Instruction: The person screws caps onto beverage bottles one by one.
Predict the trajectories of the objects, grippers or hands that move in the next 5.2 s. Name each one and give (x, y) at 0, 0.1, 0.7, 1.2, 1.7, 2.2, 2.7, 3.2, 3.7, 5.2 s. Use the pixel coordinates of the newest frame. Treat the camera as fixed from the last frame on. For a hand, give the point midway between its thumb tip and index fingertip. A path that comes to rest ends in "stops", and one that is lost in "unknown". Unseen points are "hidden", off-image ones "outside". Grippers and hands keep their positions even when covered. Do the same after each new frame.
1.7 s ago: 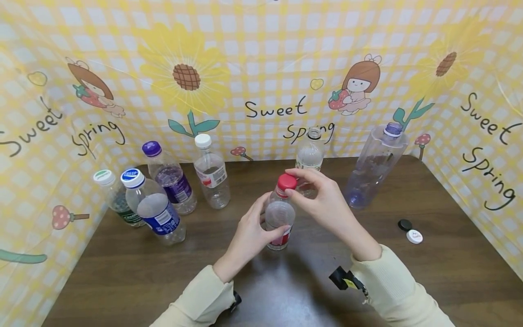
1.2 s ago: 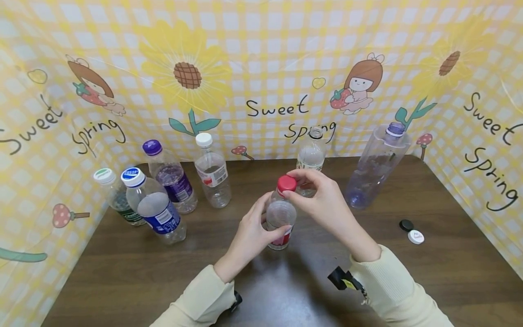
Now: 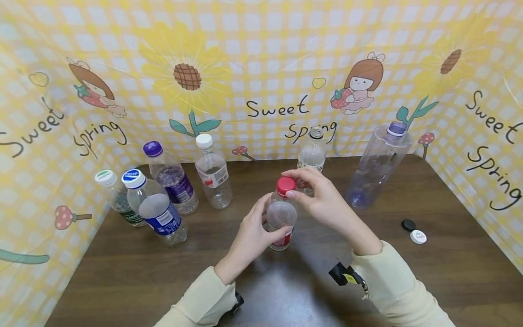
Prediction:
red bottle cap: (286, 185) (286, 185) (287, 185) (287, 185) (287, 185) (287, 185) (286, 184) (288, 182) (286, 179) (248, 149)
clear bottle with red label: (280, 220) (280, 220) (281, 220) (282, 220) (282, 219) (282, 219) (282, 218) (283, 218) (282, 216) (250, 181)
left hand: (274, 210) (274, 210) (274, 210) (274, 210) (275, 210) (275, 209) (274, 210) (275, 208) (273, 205) (241, 177)
right hand: (276, 185) (276, 186) (275, 185) (276, 186) (276, 185) (275, 185) (274, 185) (277, 183) (292, 189) (398, 219)

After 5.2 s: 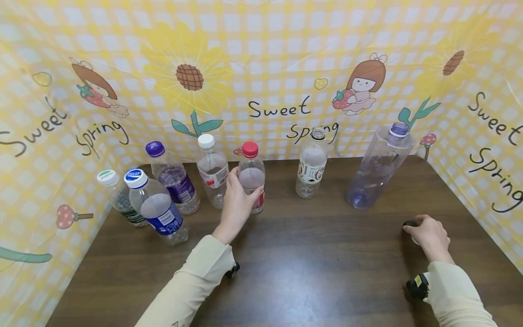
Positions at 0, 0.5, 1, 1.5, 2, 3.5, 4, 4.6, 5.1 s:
black bottle cap: (410, 225) (410, 226) (410, 225) (408, 224) (417, 216) (406, 201) (397, 200) (379, 197) (350, 186)
clear bottle with cream patterned label: (311, 165) (311, 165) (311, 165) (311, 165) (311, 165) (313, 164) (309, 168) (294, 186) (291, 208)
left hand: (242, 177) (241, 172) (242, 171) (245, 175) (280, 181) (302, 150) (300, 151) (287, 167) (284, 192)
right hand: (400, 221) (401, 224) (400, 224) (400, 222) (408, 215) (394, 199) (382, 198) (365, 194) (337, 184)

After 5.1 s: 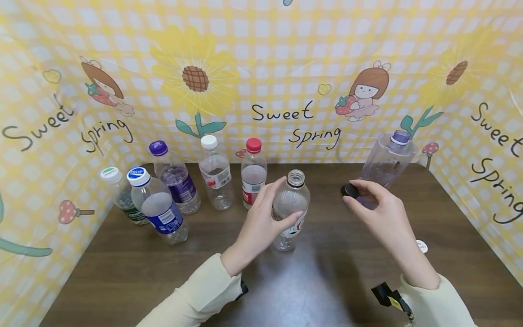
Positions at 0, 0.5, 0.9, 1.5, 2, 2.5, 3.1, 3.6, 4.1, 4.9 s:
black bottle cap: (350, 191) (316, 192) (298, 193) (294, 195) (291, 195) stops
clear bottle with cream patterned label: (290, 211) (286, 226) stops
left hand: (284, 195) (281, 212) (281, 216) stops
right hand: (337, 189) (305, 191) (288, 193) (283, 192) (279, 193) (280, 196) (281, 193) (280, 196) (279, 194) (275, 196)

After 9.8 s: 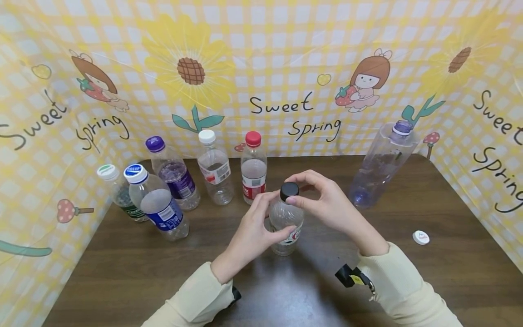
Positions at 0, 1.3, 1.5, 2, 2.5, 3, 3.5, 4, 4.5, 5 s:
black bottle cap: (289, 190) (289, 176) (291, 168) (292, 149) (295, 143) stops
clear bottle with cream patterned label: (286, 221) (286, 208) (287, 200) (289, 182) (291, 176) stops
left hand: (280, 210) (280, 194) (281, 184) (282, 166) (285, 160) (284, 158) (298, 161) (335, 167) (355, 158) (366, 159)
right hand: (277, 192) (319, 182) (358, 194) (410, 221) (408, 234) stops

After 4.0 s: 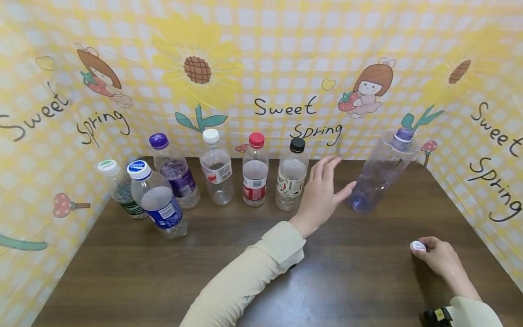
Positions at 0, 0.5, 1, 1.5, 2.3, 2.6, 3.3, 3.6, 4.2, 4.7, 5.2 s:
white bottle cap with print: (418, 247) (420, 247) (419, 244) (419, 244) (412, 234) (407, 227) (390, 215) (381, 201) (357, 177) (322, 163) (299, 161)
large translucent purple bottle: (382, 171) (382, 171) (384, 168) (385, 167) (376, 172) (374, 179) (352, 194) (328, 200) (294, 201) (283, 203) (283, 202)
left hand: (337, 171) (356, 163) (366, 164) (370, 164) (362, 170) (360, 173) (336, 191) (314, 194) (281, 195) (272, 197) (272, 199)
right hand: (405, 243) (409, 243) (407, 240) (408, 240) (401, 231) (395, 225) (377, 211) (368, 198) (341, 176) (307, 163) (284, 160)

